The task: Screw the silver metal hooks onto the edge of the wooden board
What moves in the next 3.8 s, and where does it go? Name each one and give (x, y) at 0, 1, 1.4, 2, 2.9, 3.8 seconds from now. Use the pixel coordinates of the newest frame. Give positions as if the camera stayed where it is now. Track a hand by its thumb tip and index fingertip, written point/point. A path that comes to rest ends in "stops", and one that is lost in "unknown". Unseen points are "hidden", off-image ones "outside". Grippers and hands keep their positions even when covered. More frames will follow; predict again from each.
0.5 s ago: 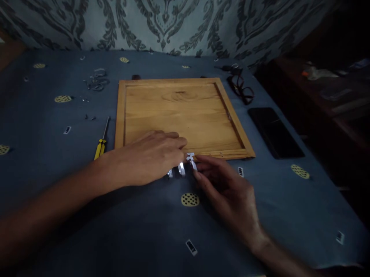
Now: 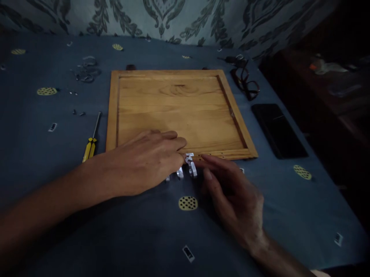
left hand: (178, 164)/(173, 170) (172, 159)/(172, 170) unknown

